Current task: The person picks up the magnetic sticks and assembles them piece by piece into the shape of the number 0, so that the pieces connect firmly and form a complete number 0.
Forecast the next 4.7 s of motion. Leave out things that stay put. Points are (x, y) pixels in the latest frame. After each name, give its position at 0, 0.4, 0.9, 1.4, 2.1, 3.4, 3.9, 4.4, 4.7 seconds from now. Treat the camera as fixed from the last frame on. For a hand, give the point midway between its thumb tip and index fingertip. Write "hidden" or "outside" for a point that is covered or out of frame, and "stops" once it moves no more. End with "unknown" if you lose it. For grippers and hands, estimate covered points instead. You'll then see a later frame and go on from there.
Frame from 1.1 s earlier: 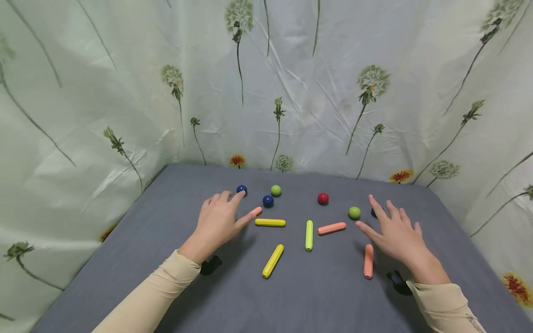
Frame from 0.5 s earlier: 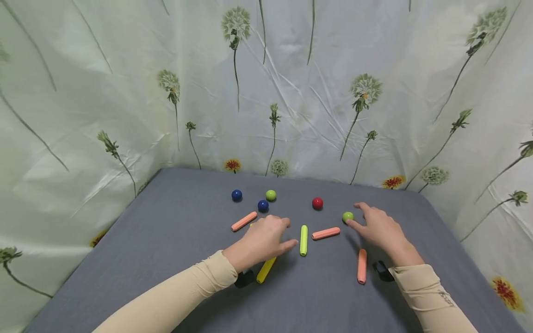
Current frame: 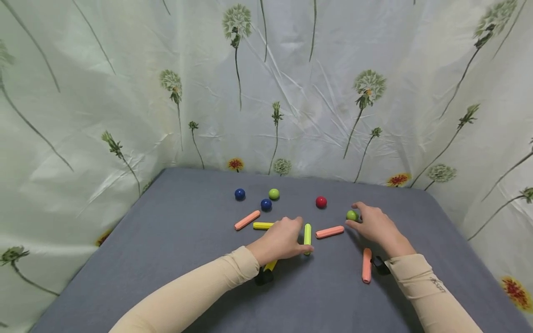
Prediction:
lime green magnetic stick: (307, 238) (307, 237) (307, 234) (305, 230) (301, 214) (303, 212) stops
green magnetic ball: (351, 216) (352, 216) (353, 216) (353, 216) (350, 214) (331, 213) (327, 213) stops
left hand: (306, 241) (308, 244) (302, 246) (298, 240) (290, 221) (293, 212) stops
right hand: (349, 217) (349, 217) (351, 219) (352, 219) (347, 216) (328, 216) (323, 217) stops

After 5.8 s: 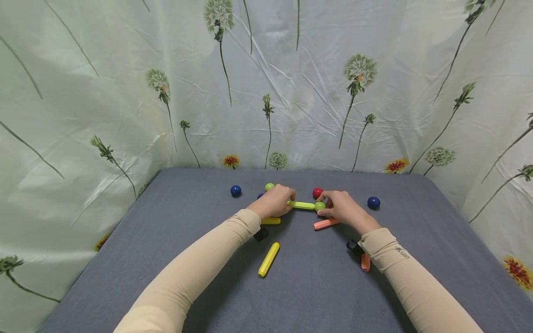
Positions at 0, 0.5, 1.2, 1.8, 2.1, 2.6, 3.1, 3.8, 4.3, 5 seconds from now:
green magnetic ball: (269, 187) (269, 187) (269, 187) (271, 188) (271, 187) (274, 185) (279, 191) (279, 202) (282, 205) (284, 205)
left hand: (291, 205) (287, 198) (269, 181) (271, 185) (272, 186) (274, 185) (280, 192) (281, 204) (283, 206) (285, 207)

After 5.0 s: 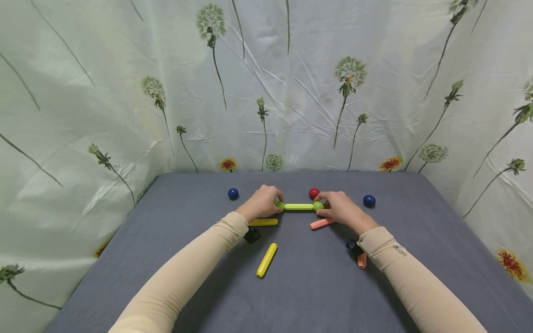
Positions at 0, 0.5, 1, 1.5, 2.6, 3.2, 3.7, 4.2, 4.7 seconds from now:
left hand: (281, 208) (282, 207) (281, 208) (278, 205) (261, 224) (260, 224) (259, 225) (261, 227) (267, 228)
right hand: (314, 209) (316, 208) (315, 207) (313, 204) (284, 205) (278, 206) stops

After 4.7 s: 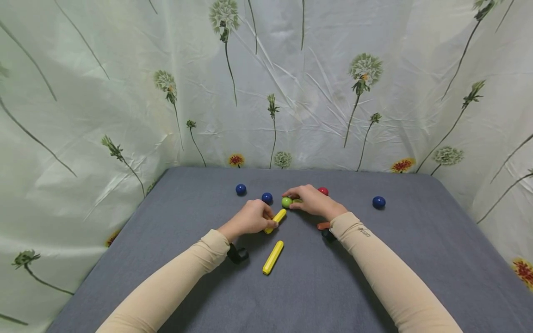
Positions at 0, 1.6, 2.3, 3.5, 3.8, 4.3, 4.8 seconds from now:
yellow magnetic stick: (276, 221) (286, 218) stops
yellow magnetic stick: (273, 257) (273, 257) (273, 257) (253, 248) stops
left hand: (275, 226) (287, 222) (283, 230) (264, 242) (262, 243) (260, 207) (265, 196)

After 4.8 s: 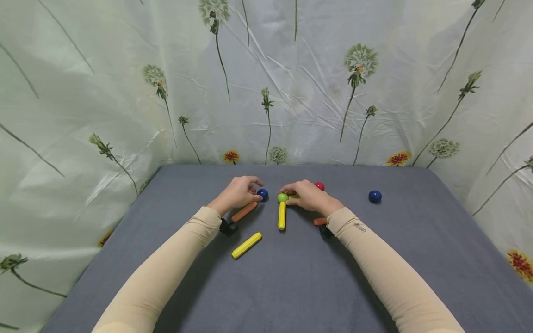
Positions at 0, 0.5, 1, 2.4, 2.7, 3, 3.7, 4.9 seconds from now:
blue magnetic ball: (262, 195) (263, 194) (264, 194) (269, 212) (273, 219) (275, 227) (279, 236) (282, 236)
left hand: (260, 193) (265, 195) (265, 195) (269, 215) (272, 222) (273, 230) (278, 240) (281, 239)

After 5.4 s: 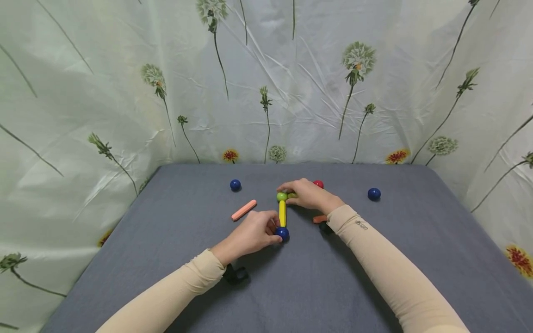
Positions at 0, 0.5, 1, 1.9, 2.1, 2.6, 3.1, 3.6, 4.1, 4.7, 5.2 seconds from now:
yellow magnetic stick: (246, 245) (246, 245) (246, 245) (250, 252) (252, 254) (264, 262) (273, 260) (276, 257) stops
left hand: (278, 236) (259, 229) (253, 238) (254, 248) (255, 250) (265, 256) (272, 253) (275, 250) (276, 250) (276, 248) (271, 237)
right hand: (278, 198) (280, 208) (278, 233) (275, 234) (275, 234) (276, 234) (276, 234) (276, 234) (276, 235) (276, 234) (279, 231)

